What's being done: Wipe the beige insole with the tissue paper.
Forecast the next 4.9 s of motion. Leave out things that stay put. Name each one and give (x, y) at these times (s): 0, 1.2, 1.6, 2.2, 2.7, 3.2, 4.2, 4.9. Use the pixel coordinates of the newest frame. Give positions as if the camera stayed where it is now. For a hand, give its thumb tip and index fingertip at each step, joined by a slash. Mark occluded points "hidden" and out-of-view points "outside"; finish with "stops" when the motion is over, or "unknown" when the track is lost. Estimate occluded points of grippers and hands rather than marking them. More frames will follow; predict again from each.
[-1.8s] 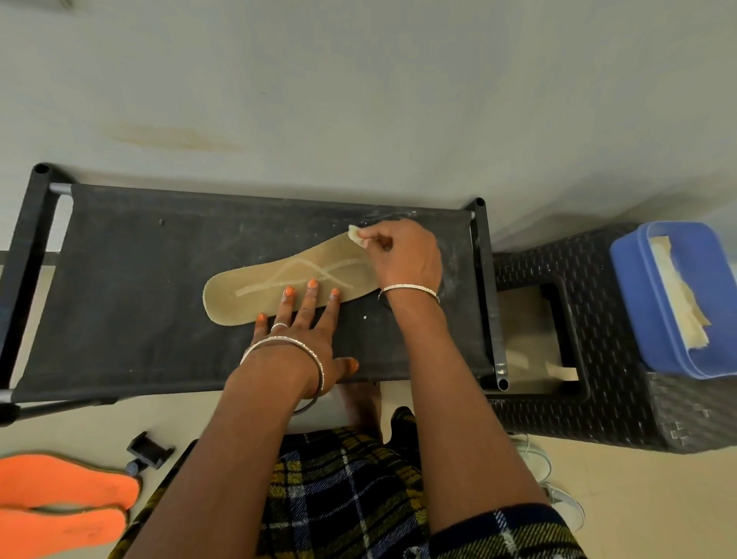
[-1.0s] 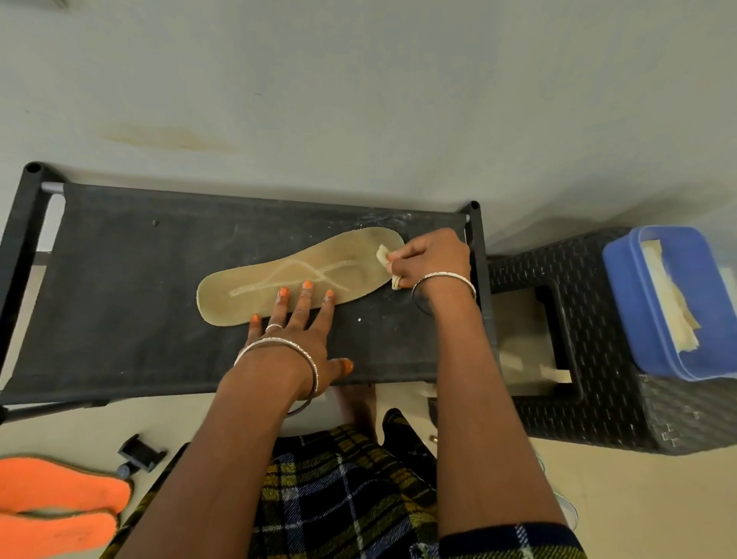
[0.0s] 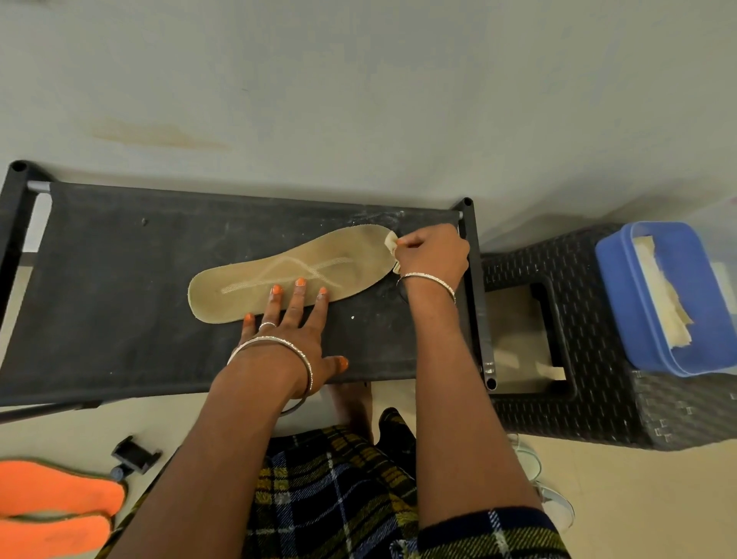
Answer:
crumpled piece of tissue paper: (393, 246) (380, 231) (373, 230) (362, 234) (352, 244) (337, 275) (354, 248) (348, 257)
right hand: (399, 245)/(396, 240) (401, 233)/(388, 224) (384, 234)/(377, 224) (361, 233)/(365, 237) (350, 243)/(352, 244) (346, 273)/(344, 272) (359, 242)/(357, 241) (356, 261)/(353, 258)

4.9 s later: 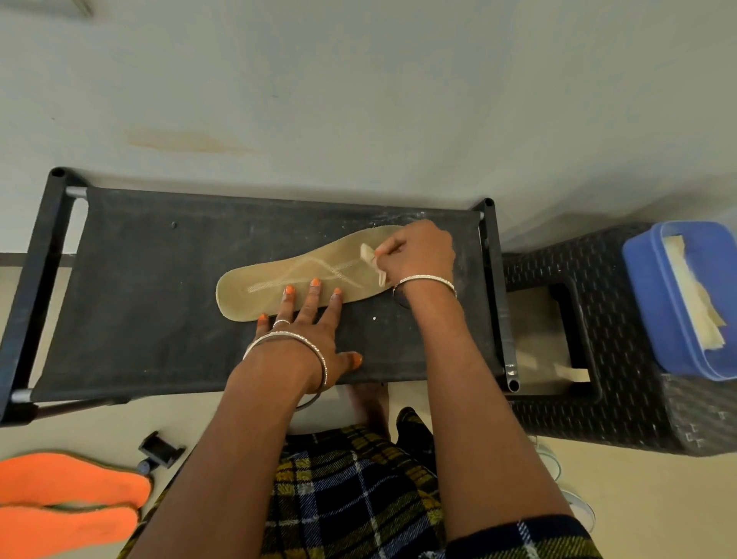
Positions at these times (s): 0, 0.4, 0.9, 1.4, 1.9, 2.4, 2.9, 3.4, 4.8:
crumpled piece of tissue paper: (370, 257) (370, 260) (361, 259) (366, 257) (375, 248) (385, 240) (372, 239) (351, 260) (336, 266)
right hand: (377, 261)/(374, 259) (374, 258)/(378, 253) (368, 273)/(361, 257) (368, 262)/(370, 254) (375, 255)/(376, 248) (396, 243)/(390, 237) (384, 242)/(375, 235) (358, 264)/(354, 257) (340, 269)/(339, 263)

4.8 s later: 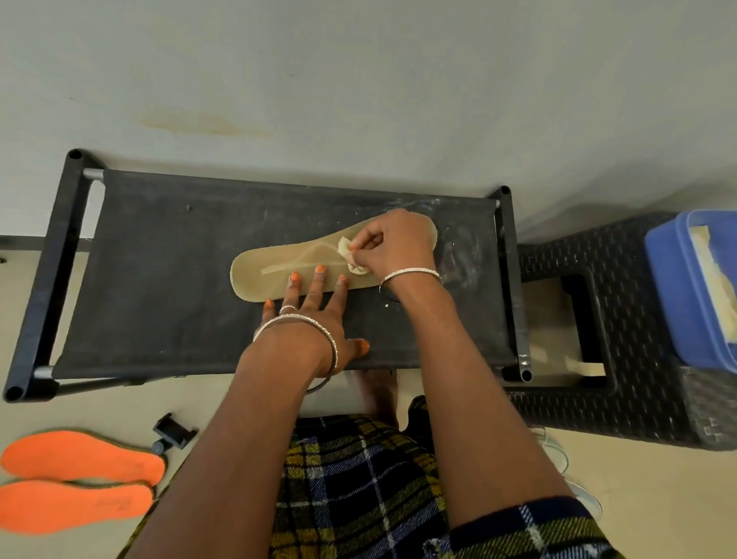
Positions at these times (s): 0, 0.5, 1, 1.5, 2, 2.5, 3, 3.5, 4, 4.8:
crumpled piece of tissue paper: (348, 252) (354, 259) (358, 255) (369, 242) (377, 234) (374, 224) (362, 226) (356, 230) (362, 229) (351, 246)
right hand: (352, 255)/(351, 249) (359, 268)/(358, 260) (364, 260)/(362, 252) (371, 249)/(370, 241) (379, 238)/(379, 233) (386, 224)/(378, 218) (377, 226)/(366, 219) (368, 230)/(358, 224) (378, 226)/(366, 222) (362, 244)/(355, 240)

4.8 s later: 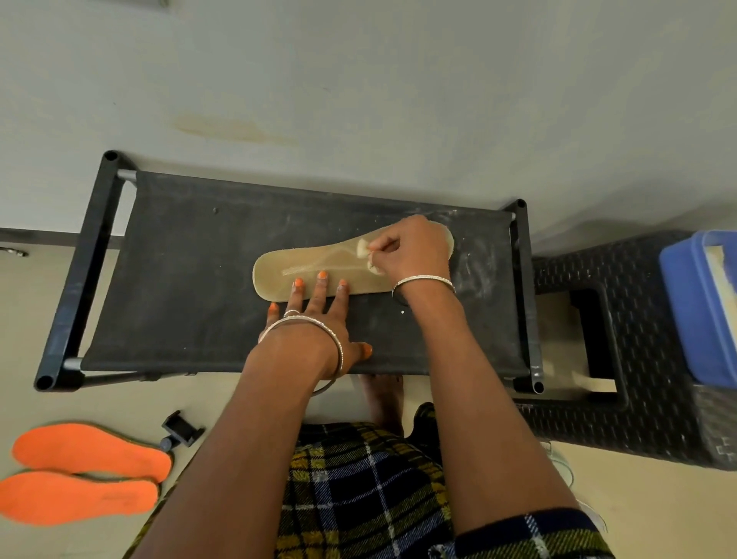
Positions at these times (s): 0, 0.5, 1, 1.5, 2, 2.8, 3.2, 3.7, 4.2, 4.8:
crumpled piece of tissue paper: (366, 252) (367, 254) (368, 243) (369, 246) (359, 252) (370, 239) (379, 265) (366, 239) (376, 237) (360, 238)
right hand: (376, 251)/(370, 247) (374, 255)/(370, 250) (380, 244)/(372, 239) (379, 248)/(374, 241) (368, 253)/(363, 249) (377, 241)/(371, 236) (386, 273)/(382, 264) (375, 240)/(369, 238) (390, 236)/(380, 233) (369, 236)/(363, 233)

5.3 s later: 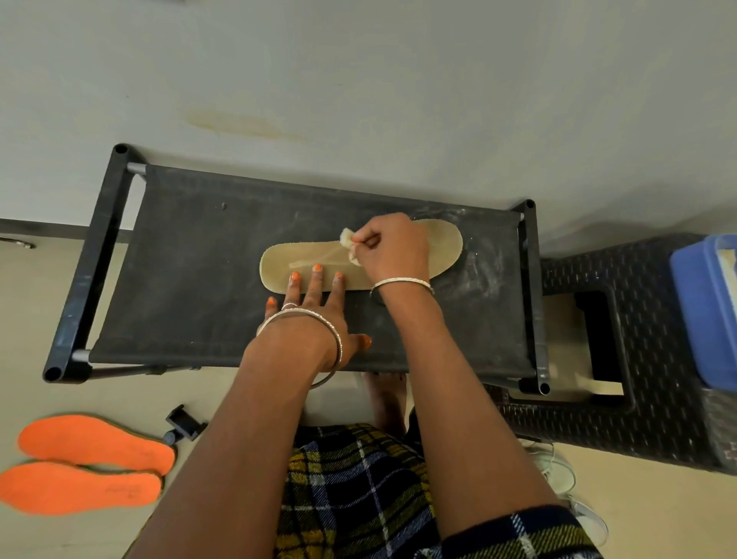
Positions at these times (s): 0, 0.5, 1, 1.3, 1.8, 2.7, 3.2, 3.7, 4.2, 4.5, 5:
crumpled piece of tissue paper: (349, 243) (349, 254) (354, 257) (379, 249) (370, 241) (368, 249) (346, 267) (351, 273) (355, 278) (377, 259) (356, 281)
right hand: (357, 243)/(353, 238) (355, 259)/(353, 252) (362, 260)/(358, 256) (383, 246)/(385, 245) (377, 243)/(374, 242) (371, 250)/(367, 247) (352, 266)/(349, 262) (356, 275)/(354, 271) (359, 280)/(359, 275) (378, 259)/(375, 254) (358, 280)/(358, 277)

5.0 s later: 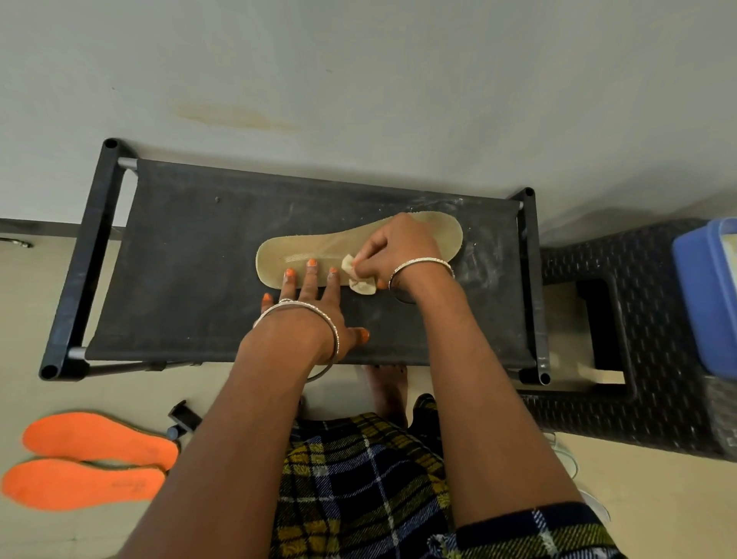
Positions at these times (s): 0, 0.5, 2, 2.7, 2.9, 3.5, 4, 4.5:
crumpled piece of tissue paper: (355, 273) (363, 267) (356, 234) (387, 228) (431, 226) (400, 254) (437, 245) (418, 279)
left hand: (361, 330)/(335, 265) (364, 330)/(335, 265) (369, 327)/(334, 261) (369, 326)/(334, 260) (369, 325)/(334, 260) (369, 322)/(334, 259) (337, 258)/(320, 233) (308, 268)/(302, 244)
right hand: (357, 272)/(357, 269) (368, 270)/(368, 266) (357, 224)/(359, 227) (391, 220)/(391, 221) (436, 224)/(435, 219) (400, 246)/(405, 246) (434, 233)/(441, 232) (418, 269)/(427, 269)

